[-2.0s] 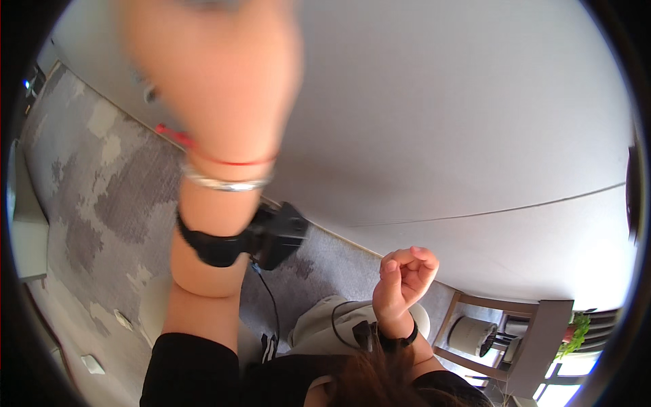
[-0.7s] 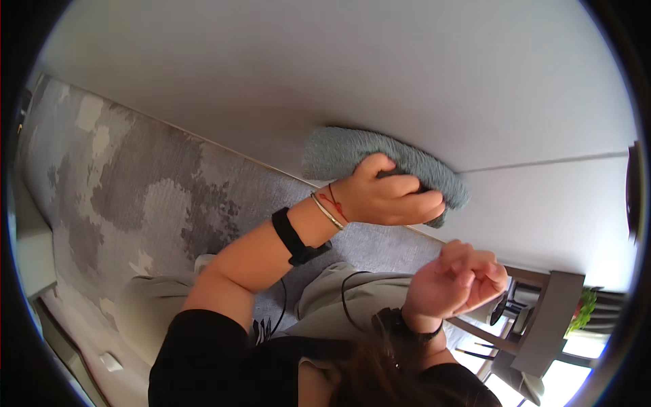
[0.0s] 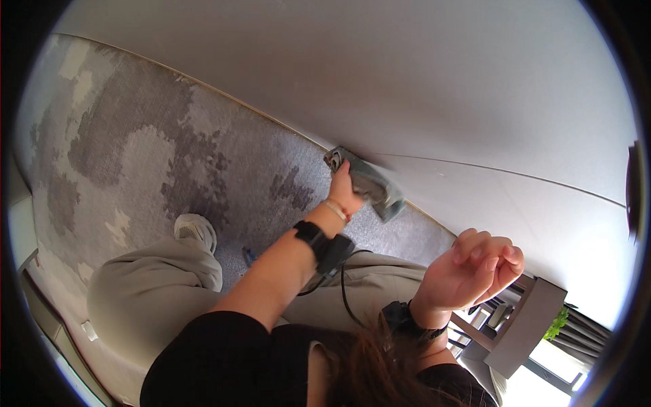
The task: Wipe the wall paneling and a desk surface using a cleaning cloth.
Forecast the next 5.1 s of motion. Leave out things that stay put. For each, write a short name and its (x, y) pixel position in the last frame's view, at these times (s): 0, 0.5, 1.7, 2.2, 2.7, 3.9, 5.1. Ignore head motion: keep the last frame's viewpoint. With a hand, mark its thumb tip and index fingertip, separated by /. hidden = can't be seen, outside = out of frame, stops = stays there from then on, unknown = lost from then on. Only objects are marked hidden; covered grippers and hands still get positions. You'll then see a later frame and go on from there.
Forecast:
blue-gray cleaning cloth: (366, 183) (271, 104) (298, 132) (282, 108) (292, 49) (249, 113) (177, 36)
left hand: (341, 159)/(351, 156) (253, 88)/(237, 89) (278, 112)/(278, 114) (295, 108)/(271, 93) (269, 61)/(244, 34) (255, 109)/(239, 108) (193, 33)/(164, 27)
right hand: (495, 258)/(506, 251) (463, 221)/(475, 216) (450, 254)/(463, 246) (454, 222)/(465, 214) (446, 231)/(458, 225) (447, 209)/(448, 203) (399, 194)/(401, 190)

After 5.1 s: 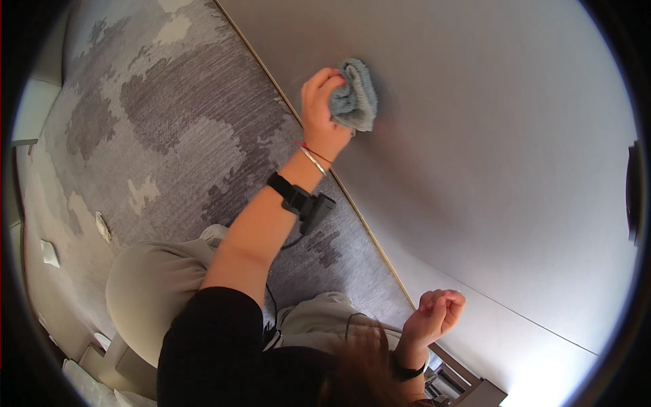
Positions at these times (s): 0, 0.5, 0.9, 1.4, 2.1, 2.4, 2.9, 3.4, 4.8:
blue-gray cleaning cloth: (352, 96) (311, 92) (307, 85) (320, 88) (288, 104) (318, 107) (298, 98) (286, 86) (279, 39)
left hand: (363, 103)/(349, 79) (312, 81)/(303, 74) (305, 81)/(298, 70) (316, 84)/(306, 80) (285, 95)/(282, 99) (314, 96)/(307, 96) (298, 86)/(290, 87) (291, 75)/(287, 79) (288, 16)/(282, 22)
right hand: (443, 297)/(446, 295) (451, 301)/(455, 299) (540, 302)/(562, 299) (501, 192)/(512, 178) (494, 184)/(506, 172) (499, 187)/(513, 177) (498, 186)/(514, 176) (499, 176)/(513, 170) (482, 168)/(483, 161)

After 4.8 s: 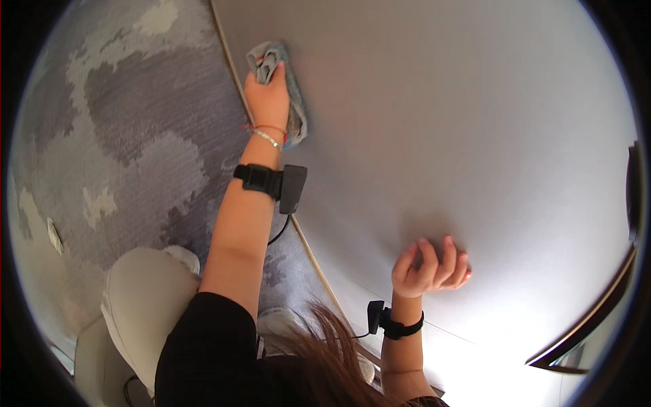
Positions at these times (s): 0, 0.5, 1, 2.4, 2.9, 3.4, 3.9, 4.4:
blue-gray cleaning cloth: (279, 85) (522, 107) (556, 277) (608, 154) (613, 103) hidden (557, 278) (567, 250)
left hand: (295, 66)/(285, 66) (516, 102)/(528, 84) (551, 295)/(561, 306) (601, 130)/(624, 134) unknown
right hand: (423, 247)/(426, 243) (463, 298)/(468, 296) (474, 336)/(481, 339) (491, 322)/(499, 320) (485, 324)/(493, 323) (486, 320)/(494, 319) (495, 308)/(505, 303) (501, 306)/(511, 305)

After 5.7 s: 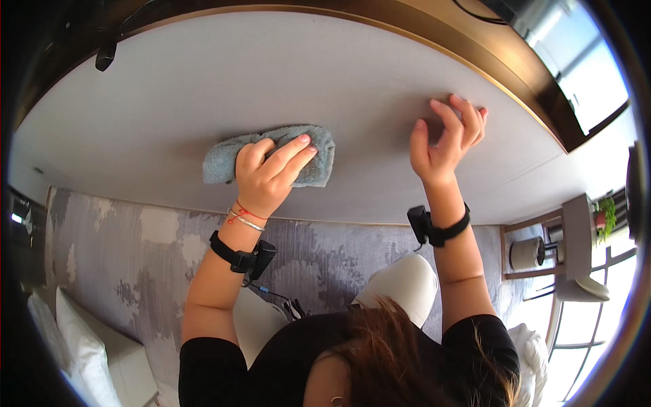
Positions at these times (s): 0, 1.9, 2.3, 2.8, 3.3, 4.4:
blue-gray cleaning cloth: (273, 155) (320, 178) (287, 211) (230, 201) (224, 196) (217, 192)
left hand: (293, 155)/(309, 150) (322, 175)/(310, 169) (299, 204)/(289, 200) (234, 189)/(218, 192) (230, 187)/(215, 190) (215, 184)/(203, 187)
right hand: (422, 123)/(428, 106) (434, 116)/(453, 101) (436, 112)/(461, 98) (446, 114)/(472, 96) (449, 113)/(474, 94) (441, 117)/(472, 95)

